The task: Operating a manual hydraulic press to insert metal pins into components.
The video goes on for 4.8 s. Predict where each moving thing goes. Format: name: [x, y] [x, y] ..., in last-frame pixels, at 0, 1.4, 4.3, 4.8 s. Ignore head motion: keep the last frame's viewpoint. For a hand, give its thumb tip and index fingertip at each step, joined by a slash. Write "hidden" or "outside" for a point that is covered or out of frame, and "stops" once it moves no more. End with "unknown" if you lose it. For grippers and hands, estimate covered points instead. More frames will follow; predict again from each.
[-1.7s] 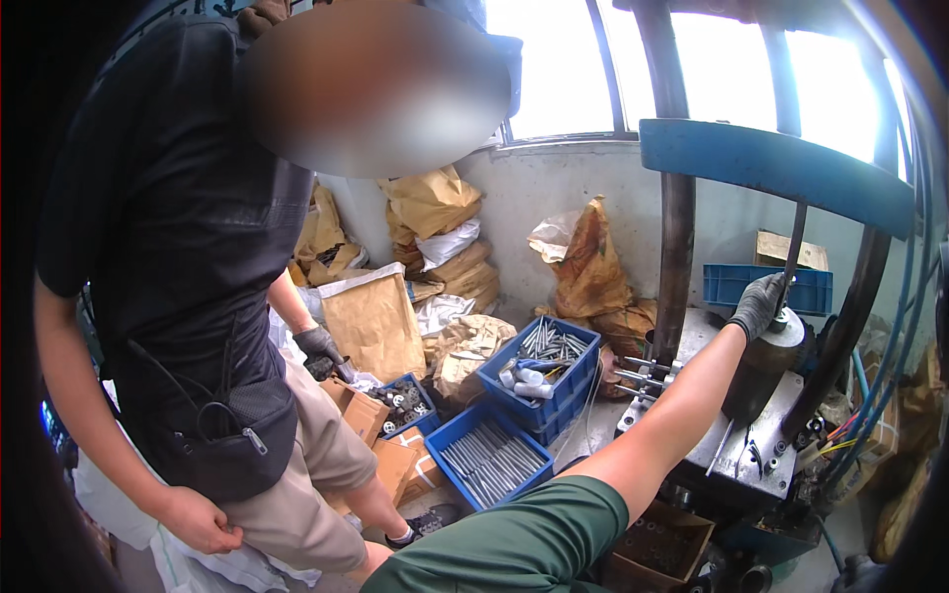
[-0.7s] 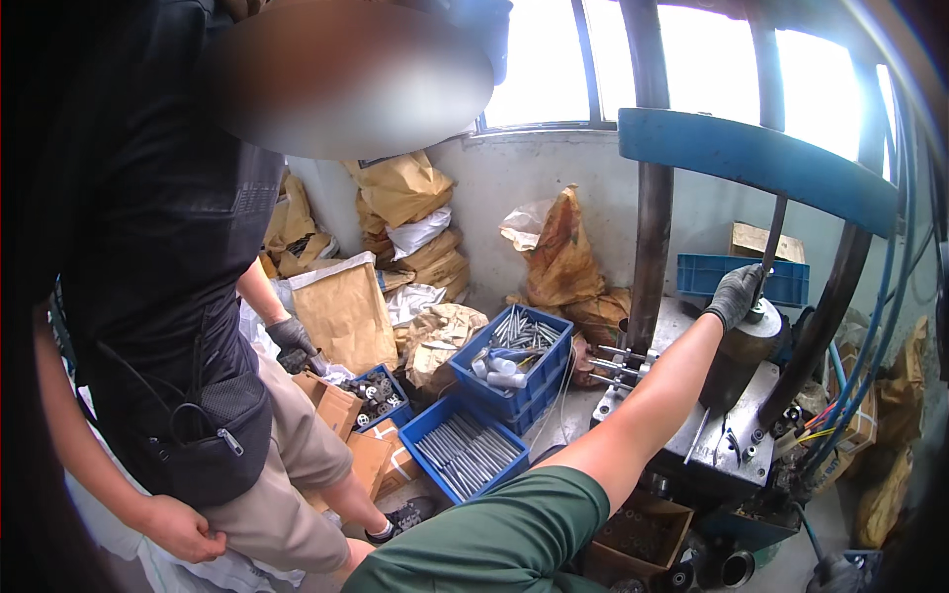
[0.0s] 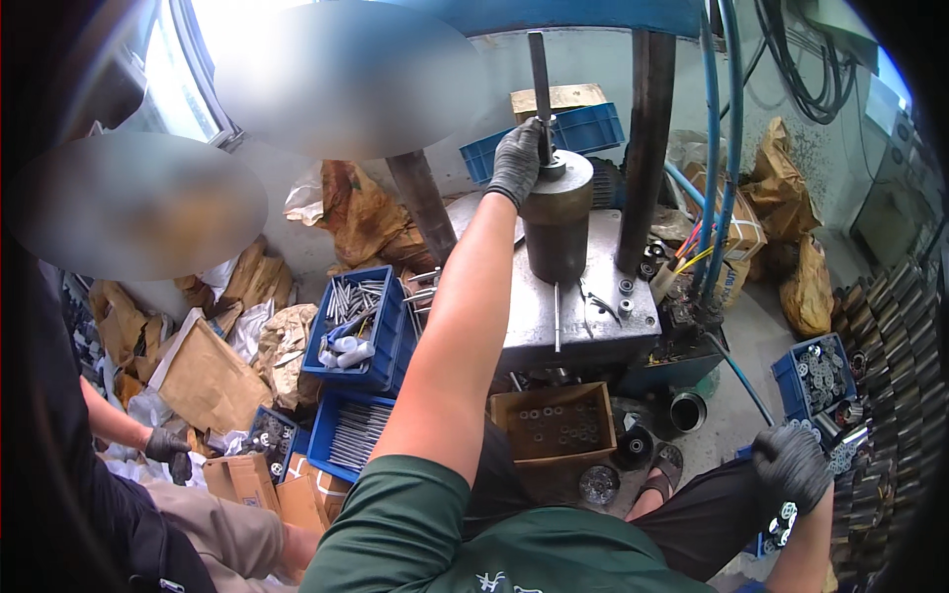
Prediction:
left hand: [532, 117]/[548, 130] [533, 113]/[549, 129] [572, 448]/[574, 438] [573, 446]/[578, 440]
right hand: [761, 450]/[762, 445] [774, 437]/[766, 420] unknown

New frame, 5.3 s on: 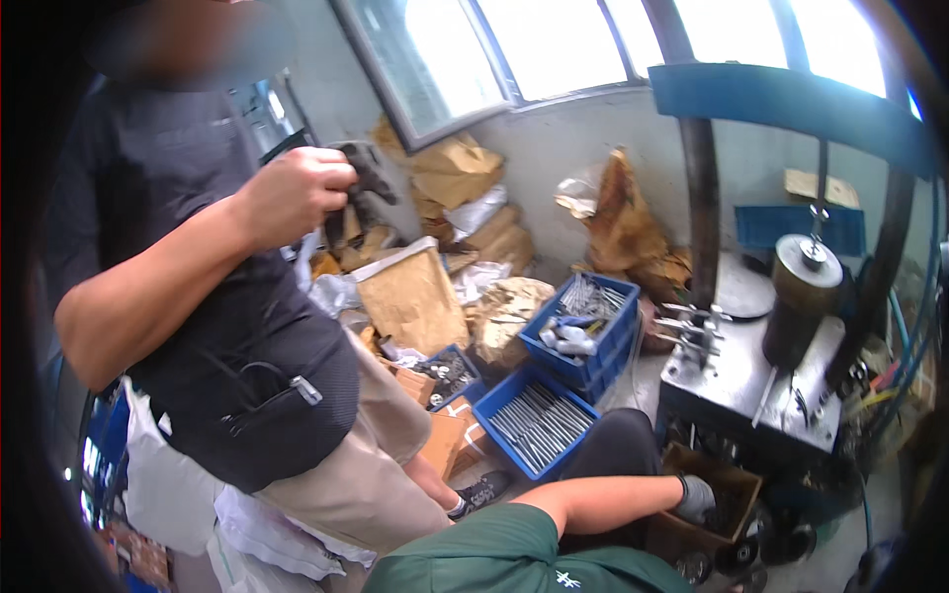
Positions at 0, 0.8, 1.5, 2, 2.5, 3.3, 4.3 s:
dark steel pressing tube: [821, 175] [821, 175] [821, 175] [821, 175] [821, 175] [821, 175] [800, 168]
blue press control lever: [866, 522] [861, 531] [860, 532] [865, 520] [862, 529] [867, 515] [909, 446]
left hand: [699, 521]/[706, 515] [695, 520]/[699, 508] [695, 519]/[699, 506] [696, 519]/[700, 508] [696, 519]/[702, 507] [698, 517]/[702, 506] [810, 213]/[810, 209]
right hand: [869, 541]/[873, 523] outside outside/[834, 592] [840, 590]/[842, 583] outside/[838, 587] [851, 582]/[853, 572] unknown

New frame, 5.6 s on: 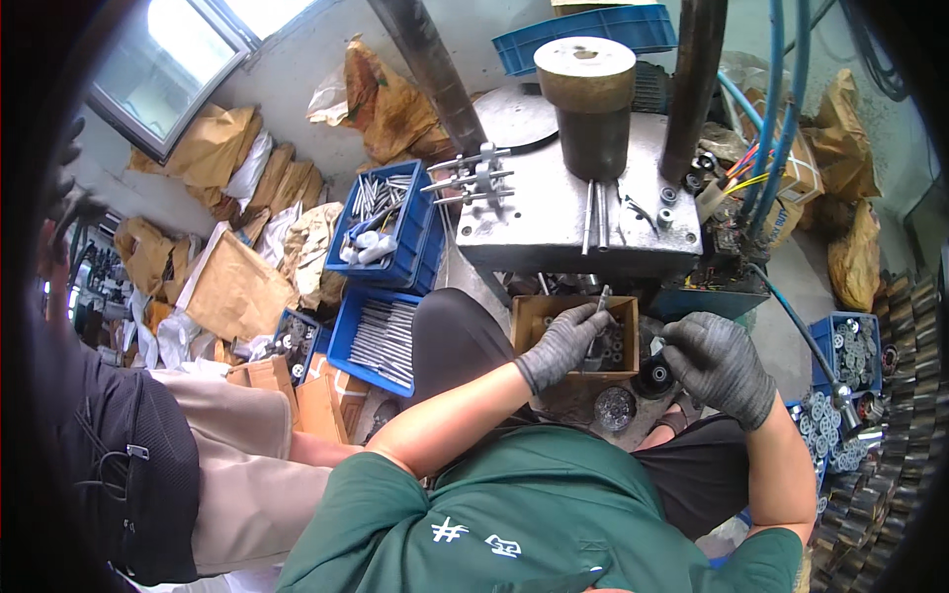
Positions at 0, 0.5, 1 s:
metal pin with gear collar: [598, 319] [477, 218] [460, 203]
left hand: [601, 306]/[609, 317] [453, 215]/[458, 217] [497, 215]/[473, 207]
right hand: [671, 353]/[672, 337] [657, 355]/[658, 334] [640, 351]/[639, 333]

